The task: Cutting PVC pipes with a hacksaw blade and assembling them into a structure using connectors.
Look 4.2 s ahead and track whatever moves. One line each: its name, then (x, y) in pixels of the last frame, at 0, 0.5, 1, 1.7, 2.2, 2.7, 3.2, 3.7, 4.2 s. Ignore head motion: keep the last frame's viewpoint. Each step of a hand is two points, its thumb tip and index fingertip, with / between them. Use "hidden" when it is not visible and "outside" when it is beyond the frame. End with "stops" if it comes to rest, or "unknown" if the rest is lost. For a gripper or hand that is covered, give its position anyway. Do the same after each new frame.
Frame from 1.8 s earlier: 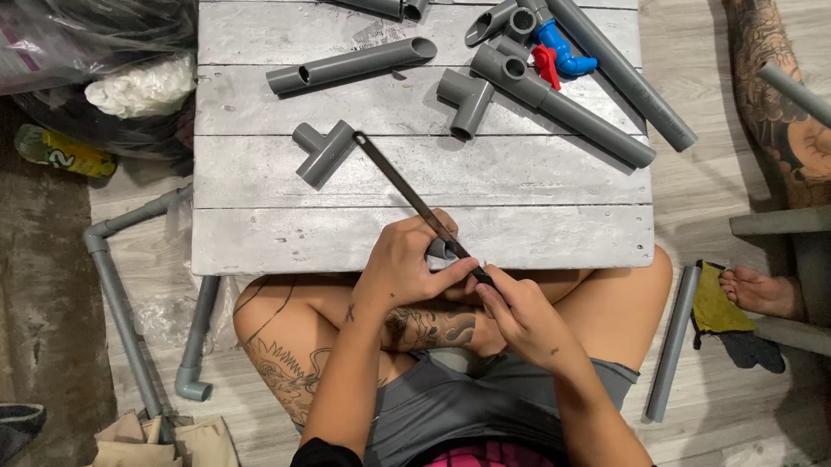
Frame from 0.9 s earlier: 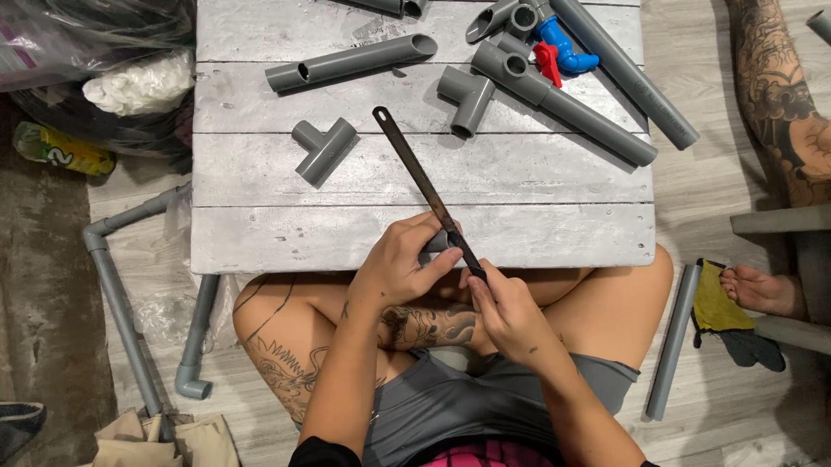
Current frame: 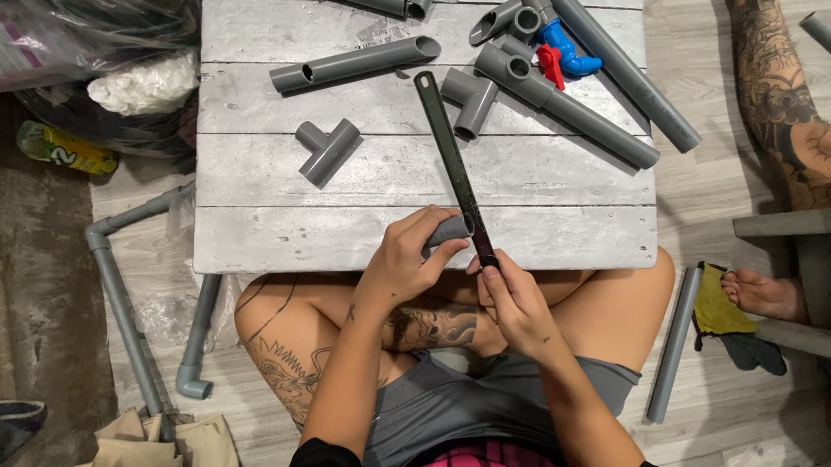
hacksaw blade with black taped handle: (461, 183) (435, 137) (406, 137) (408, 147) (410, 155) (411, 161) (402, 178) (402, 192) (399, 189)
short gray PVC pipe: (448, 231) (435, 188) (414, 191) (415, 199) (421, 203) (423, 206) (414, 209) (411, 219) (412, 219)
left hand: (470, 240)/(462, 227) (454, 188)/(445, 180) (437, 184)/(427, 187) (441, 193)/(430, 199) (443, 193)/(427, 217) (446, 195)/(424, 224) (432, 205)/(409, 237) (429, 212)/(406, 245) (425, 219)/(403, 246)
right hand: (493, 266)/(468, 276) (480, 216)/(472, 242) (470, 201)/(453, 217) (474, 206)/(464, 229) (475, 213)/(465, 234) (475, 215)/(466, 235) (466, 221)/(460, 238) (463, 234)/(448, 246) (463, 233)/(444, 240)

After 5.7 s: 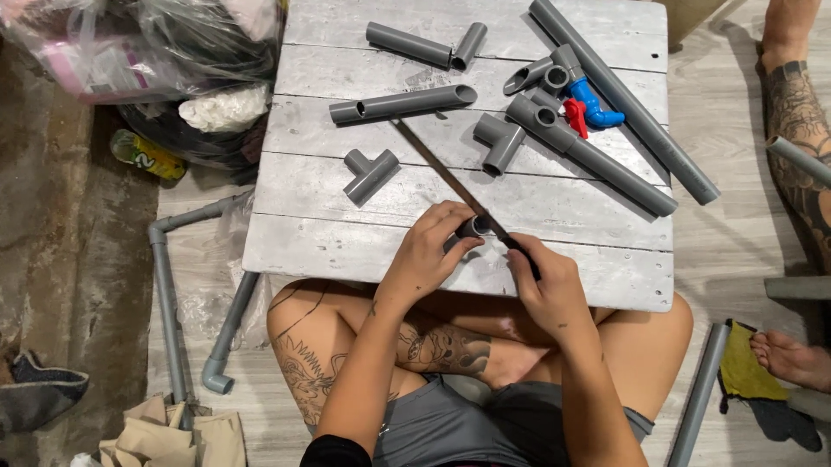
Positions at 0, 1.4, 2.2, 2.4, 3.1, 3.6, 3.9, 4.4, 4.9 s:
hacksaw blade with black taped handle: (467, 198) (470, 200) (469, 201) (469, 201) (474, 200) (478, 203) (482, 205) (478, 200) (494, 224)
short gray PVC pipe: (470, 228) (476, 229) (478, 229) (479, 230) (482, 227) (485, 228) stops
right hand: (513, 251)/(505, 241) (511, 263)/(518, 276) (508, 267)/(518, 283) (510, 265)/(519, 284) (511, 265)/(523, 284) (513, 266)/(526, 288) (515, 269)/(528, 293) (509, 263)/(523, 283) (527, 287)/(541, 313)

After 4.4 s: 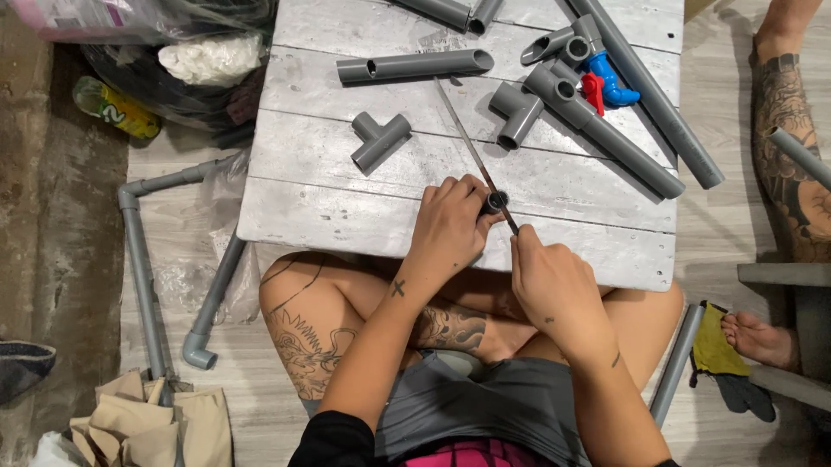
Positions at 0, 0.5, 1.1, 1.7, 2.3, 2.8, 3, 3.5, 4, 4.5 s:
hacksaw blade with black taped handle: (486, 174) (500, 201) (496, 187) (490, 176) (491, 174) (492, 173) (492, 173) (492, 174) (490, 179) (484, 181)
right hand: (514, 241)/(525, 262) (530, 266)/(541, 293) (528, 252)/(536, 277) (521, 245)/(530, 268) (521, 242)/(531, 266) (521, 242)/(529, 266) (520, 244)/(527, 266) (520, 245)/(527, 268) (513, 249)/(521, 266) (520, 262)/(517, 254)

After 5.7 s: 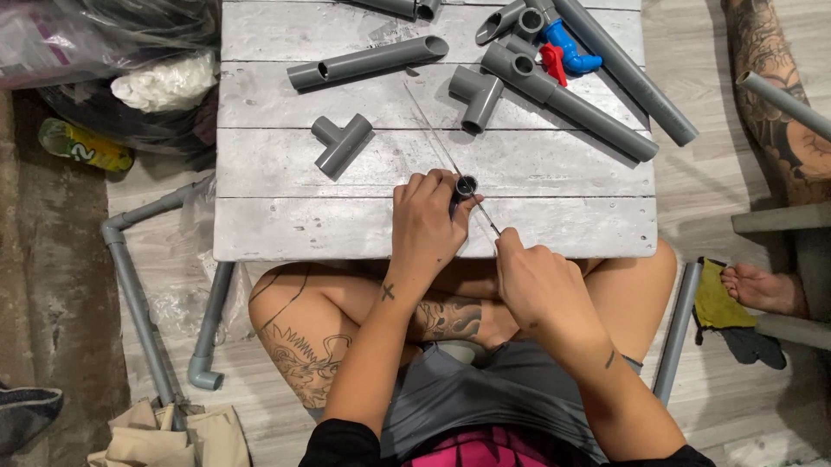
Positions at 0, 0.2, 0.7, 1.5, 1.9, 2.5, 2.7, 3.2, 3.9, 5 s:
hacksaw blade with black taped handle: (461, 179) (468, 191) (488, 219) (486, 191) (466, 179) (464, 178) (464, 173) (468, 183) stops
right hand: (507, 256)/(513, 264) (509, 259)/(520, 274) (523, 295)/(538, 297) (520, 276)/(525, 282) (503, 253)/(514, 270) (502, 252)/(515, 268) (507, 248)/(508, 246) (510, 254)/(514, 256) (501, 267)/(518, 258) (509, 271)/(517, 224)

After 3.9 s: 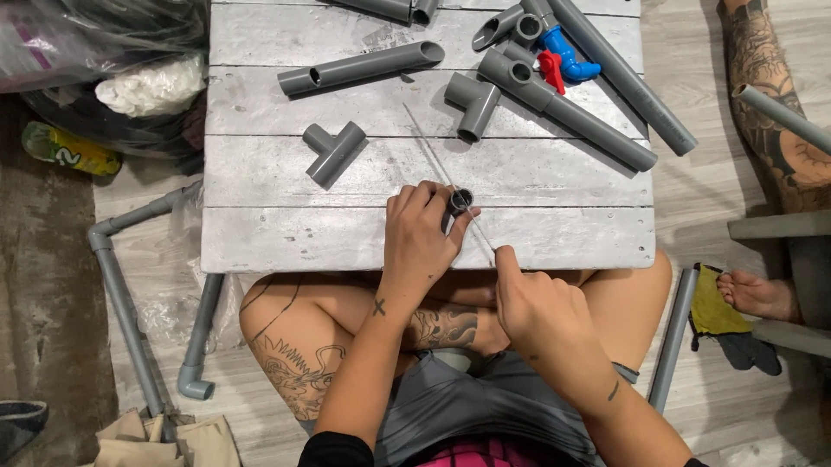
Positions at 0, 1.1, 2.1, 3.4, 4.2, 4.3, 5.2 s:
hacksaw blade with black taped handle: (461, 201) (462, 201) (463, 202) (460, 202) (472, 217) (473, 217) (460, 201)
right hand: (498, 281)/(515, 273) (506, 285)/(514, 239) (504, 287)/(514, 256) (504, 295)/(517, 281) (523, 296)/(519, 294) (522, 296)/(519, 293) (504, 279)/(506, 288)

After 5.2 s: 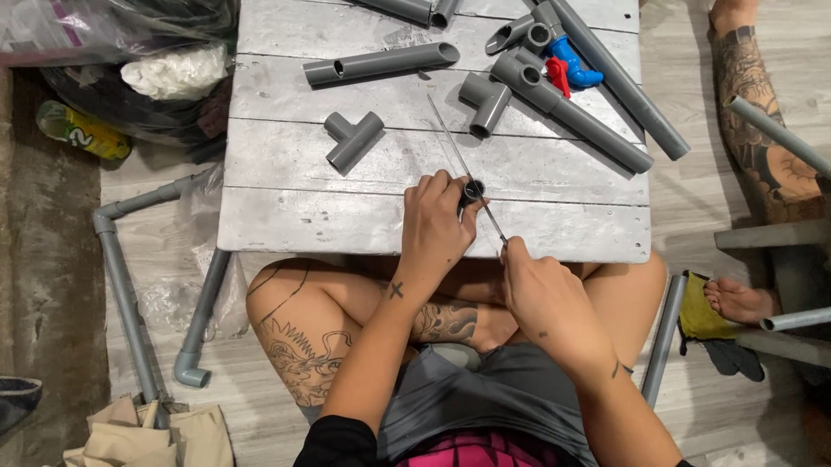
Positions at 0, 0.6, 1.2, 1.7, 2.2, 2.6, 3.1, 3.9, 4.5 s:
hacksaw blade with black taped handle: (476, 189) (474, 193) (531, 165) (453, 143) (434, 119) stops
short gray PVC pipe: (470, 195) (467, 191) (458, 189) (401, 104) (477, 42) (512, 104) (495, 81) (449, 29) (445, 40)
blue tap with red handle and gray adapter: (565, 53) (565, 53) (565, 53) (565, 53) (565, 53) (551, 40) (563, 38) (520, 62) (521, 62)
left hand: (487, 198)/(470, 186) (485, 197)/(465, 190) (477, 195)/(467, 171) (428, 117)/(422, 81) (496, 47)/(499, 11) (533, 116)/(542, 74) (511, 91)/(515, 57) (471, 40)/outside (438, 47)/(481, 9)
right hand: (514, 266)/(515, 276) (509, 261)/(510, 269) (554, 230)/(542, 230) (503, 189)/(498, 173) (511, 89)/(511, 85) (544, 64)/(552, 38) (553, 58)/(563, 15) (518, 86)/(513, 40) (518, 89)/(515, 44)

